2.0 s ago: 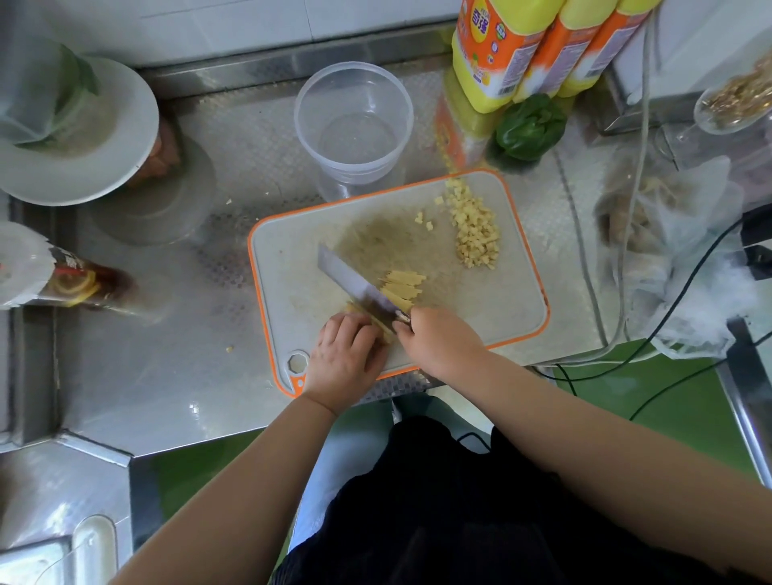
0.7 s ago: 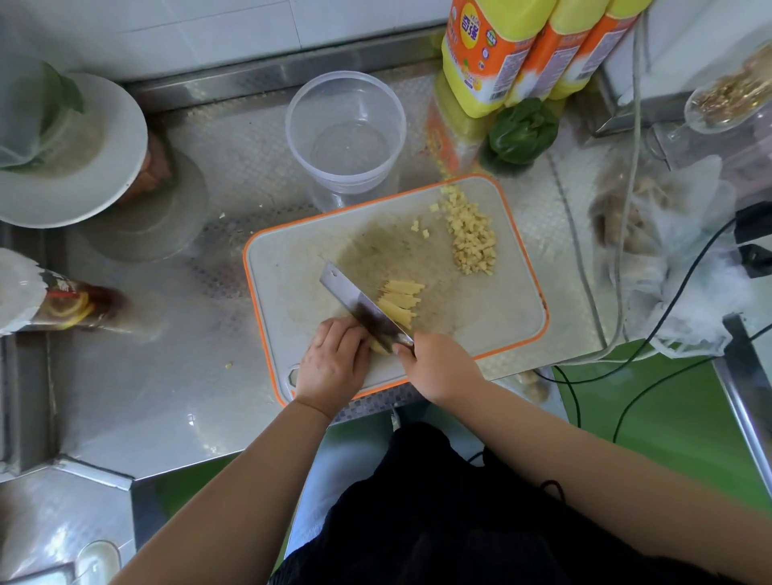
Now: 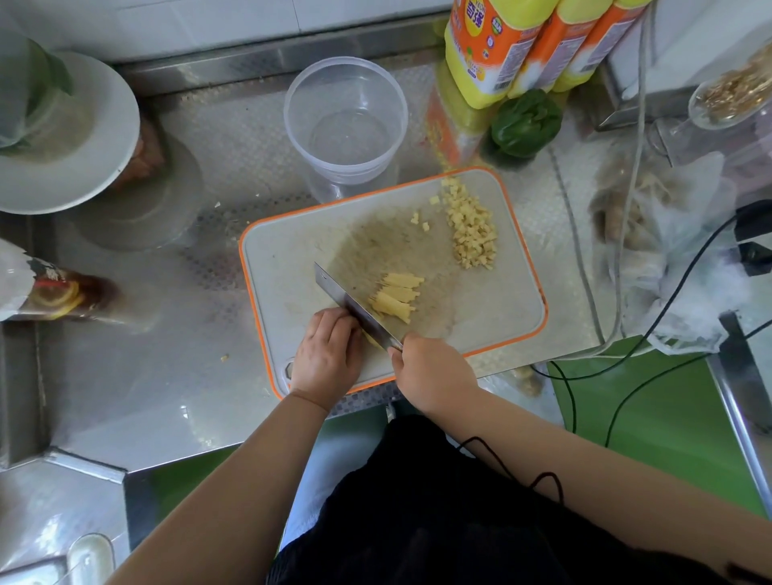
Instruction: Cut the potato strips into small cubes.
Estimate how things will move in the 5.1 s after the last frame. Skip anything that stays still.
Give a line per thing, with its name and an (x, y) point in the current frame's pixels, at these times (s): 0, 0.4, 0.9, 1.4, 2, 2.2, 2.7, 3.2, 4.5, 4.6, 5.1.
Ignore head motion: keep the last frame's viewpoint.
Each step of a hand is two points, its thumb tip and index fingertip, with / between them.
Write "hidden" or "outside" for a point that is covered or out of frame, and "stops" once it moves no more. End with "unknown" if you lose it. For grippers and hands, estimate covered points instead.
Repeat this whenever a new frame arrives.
steel cleaver with black handle: (355, 308) (351, 308) (356, 306) (364, 297) (367, 325) (361, 320) (305, 312) (379, 283) (427, 247) (429, 244) (447, 251)
bunch of yellow potato strips: (390, 305) (389, 304) (389, 306) (393, 304) (399, 317) (397, 313) (403, 305) (389, 316) (389, 316) (389, 316) (400, 317)
left hand: (351, 327)/(352, 326) (351, 325)/(350, 325) (338, 326)/(338, 315) (343, 341)/(346, 326) (368, 319)/(359, 322) (368, 330)/(358, 334) (391, 305)/(365, 320) (332, 316)/(345, 284) (375, 357)/(346, 280) (359, 358)/(360, 266) (380, 356)/(422, 274)
right hand: (392, 340)/(405, 350) (390, 343)/(401, 352) (391, 341)/(404, 349) (397, 333)/(416, 353) (399, 351)/(415, 329) (399, 356)/(413, 333) (391, 356)/(403, 329) (411, 319)/(425, 333) (458, 278)/(467, 285) (461, 279)/(471, 287) (480, 289)/(489, 291)

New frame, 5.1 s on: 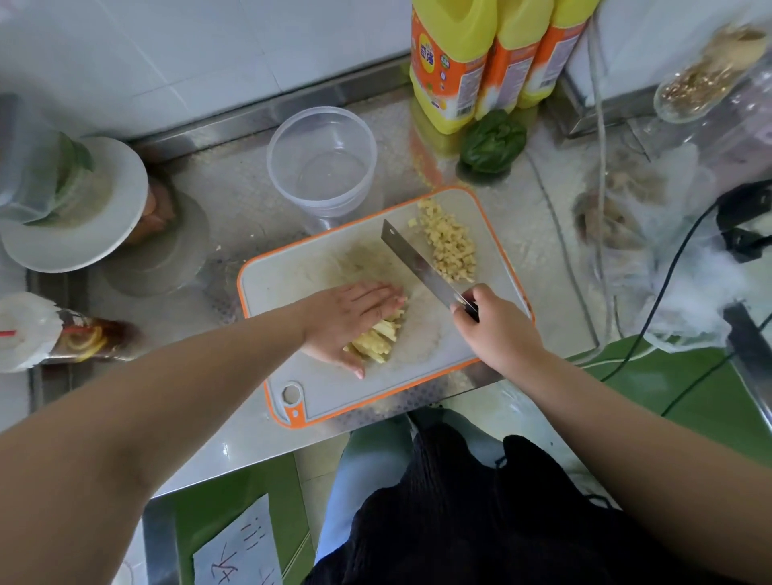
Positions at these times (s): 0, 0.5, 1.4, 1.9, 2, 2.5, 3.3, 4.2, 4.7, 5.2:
steel cleaver with black handle: (421, 268) (423, 278) (399, 278) (393, 283) (392, 285) (393, 291) (385, 293) stops
bunch of yellow potato strips: (379, 334) (380, 339) (363, 320) (362, 328) (361, 330) (366, 334) (366, 329) (375, 330) (365, 332) (368, 331)
left hand: (368, 375)/(401, 292) (387, 374)/(406, 326) (377, 311)/(349, 308) (343, 280)/(349, 296) (343, 276)/(351, 292) (378, 301)/(352, 316) (381, 343)/(344, 306) (398, 336)/(367, 312) (338, 350)/(317, 339) (385, 346)/(354, 317)
right hand: (455, 301)/(467, 303) (460, 312)/(469, 313) (434, 312)/(445, 314) (426, 315)/(438, 315) (426, 316)/(439, 315) (426, 320)/(439, 318) (417, 322)/(430, 321) stops

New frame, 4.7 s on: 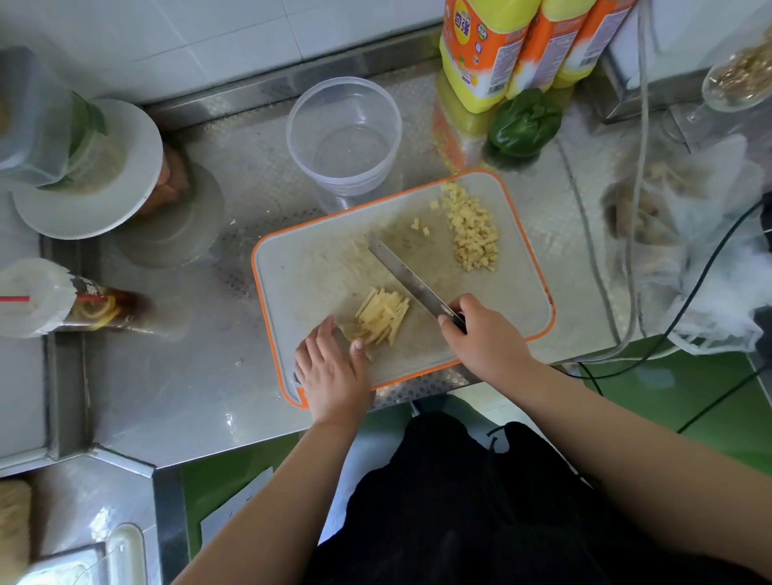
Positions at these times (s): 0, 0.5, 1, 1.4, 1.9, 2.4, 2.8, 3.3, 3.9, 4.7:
steel cleaver with black handle: (408, 279) (404, 280) (392, 283) (391, 289) (393, 281) (382, 291) (391, 286) (378, 296) (381, 298) (383, 299)
bunch of yellow potato strips: (381, 316) (384, 315) (396, 303) (394, 305) (397, 310) (396, 308) (397, 315) (397, 319) stops
left hand: (354, 333)/(331, 320) (400, 332)/(369, 300) (395, 308)/(387, 310) (397, 308)/(389, 308) (390, 309)/(389, 307) (392, 309)/(384, 310) (385, 309)/(384, 308) (383, 312)/(382, 312) (378, 317)/(377, 315) (375, 317)/(374, 316)
right hand: (441, 313)/(452, 314) (436, 315)/(449, 313) (436, 312)/(448, 322) (433, 312)/(447, 323) (432, 308)/(452, 323) (422, 318)/(435, 325) (428, 313)/(449, 329) (420, 322)/(432, 330) (418, 323)/(439, 339) (421, 325)/(441, 341)

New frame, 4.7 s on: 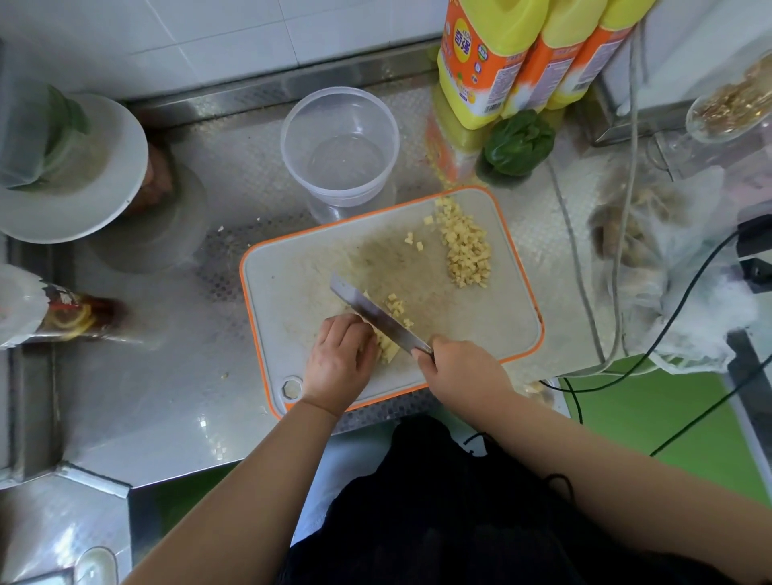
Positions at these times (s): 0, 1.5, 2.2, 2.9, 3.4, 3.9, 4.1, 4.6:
steel cleaver with black handle: (378, 316) (375, 310) (361, 321) (361, 323) (356, 320) (371, 309) (370, 309) (357, 325)
bunch of yellow potato strips: (387, 339) (382, 348) (383, 339) (384, 334) (384, 329) (370, 343) (370, 343) (381, 337)
left hand: (367, 332)/(366, 331) (365, 335)/(362, 334) (361, 337)/(361, 335) (367, 349)/(364, 348) (368, 347)/(363, 347) (337, 332)/(339, 326) (341, 334)/(345, 330) (360, 346)/(358, 345)
right hand: (415, 344)/(435, 359) (405, 343)/(423, 364) (397, 354)/(411, 364) (400, 358)/(419, 371) (391, 356)/(406, 369) (401, 348)/(421, 366) (402, 350)/(422, 367) (394, 362)/(408, 367)

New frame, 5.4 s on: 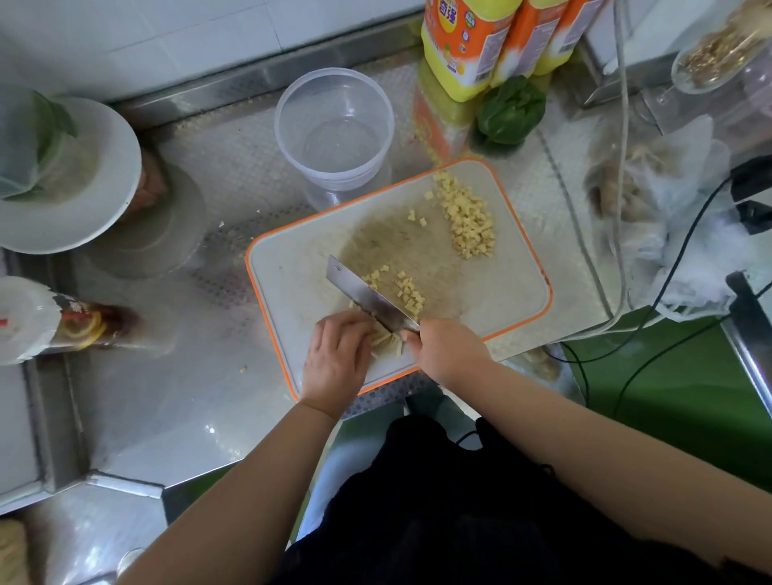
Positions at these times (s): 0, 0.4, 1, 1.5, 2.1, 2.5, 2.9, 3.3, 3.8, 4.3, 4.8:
steel cleaver with black handle: (369, 298) (371, 299) (374, 300) (369, 308) (369, 314) (361, 312) (369, 299) (356, 308) (351, 303) (356, 284) (389, 256)
bunch of yellow potato strips: (386, 326) (380, 324) (391, 312) (396, 309) (393, 309) (392, 309) (389, 310) (389, 308) (388, 305) (393, 301) (393, 321)
left hand: (364, 334)/(364, 325) (374, 351)/(349, 331) (385, 336)/(381, 337) (386, 336)/(380, 337) (368, 337)/(365, 333) (368, 333)/(367, 333) (361, 344)/(356, 331) (364, 335)/(362, 336) (354, 337)/(358, 340) (355, 331)/(361, 331) (347, 329)/(359, 291)
right hand: (406, 326)/(423, 335) (409, 330)/(424, 340) (415, 332)/(430, 343) (406, 336)/(422, 346) (410, 345)/(425, 352) (400, 341)/(419, 347) (404, 334)/(421, 345) (392, 342)/(410, 352) (388, 339)/(404, 346) (385, 323)/(400, 340) (409, 295)/(428, 326)

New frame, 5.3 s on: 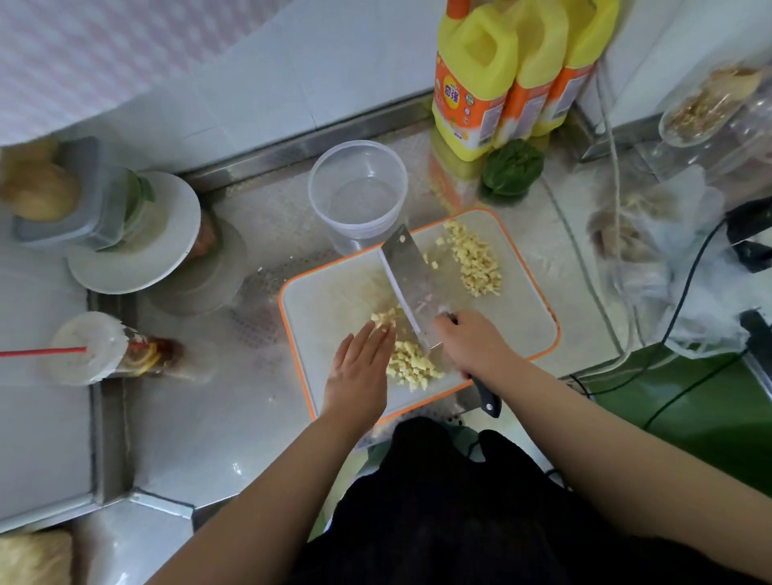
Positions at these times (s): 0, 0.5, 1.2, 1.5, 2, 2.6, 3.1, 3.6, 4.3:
steel cleaver with black handle: (415, 285) (423, 280) (418, 291) (409, 331) (394, 350) (440, 338) (449, 298) (438, 284) (421, 293)
bunch of yellow potato strips: (407, 356) (407, 356) (414, 344) (413, 356) (402, 333) (416, 362) (405, 346) stops
left hand: (372, 368)/(384, 337) (399, 363)/(401, 336) (395, 346)/(398, 319) (377, 342)/(357, 306) (420, 363)/(451, 314) (383, 355)/(401, 300) (394, 314)/(378, 303) (367, 333)/(375, 301) (367, 323)/(368, 314)
right hand: (438, 319)/(453, 342) (454, 315)/(466, 331) (461, 312)/(476, 329) (453, 345)/(470, 325) (450, 371)/(464, 339) (483, 362)/(504, 342) (505, 329)/(512, 313) (468, 308)/(488, 325) (456, 311)/(473, 332)

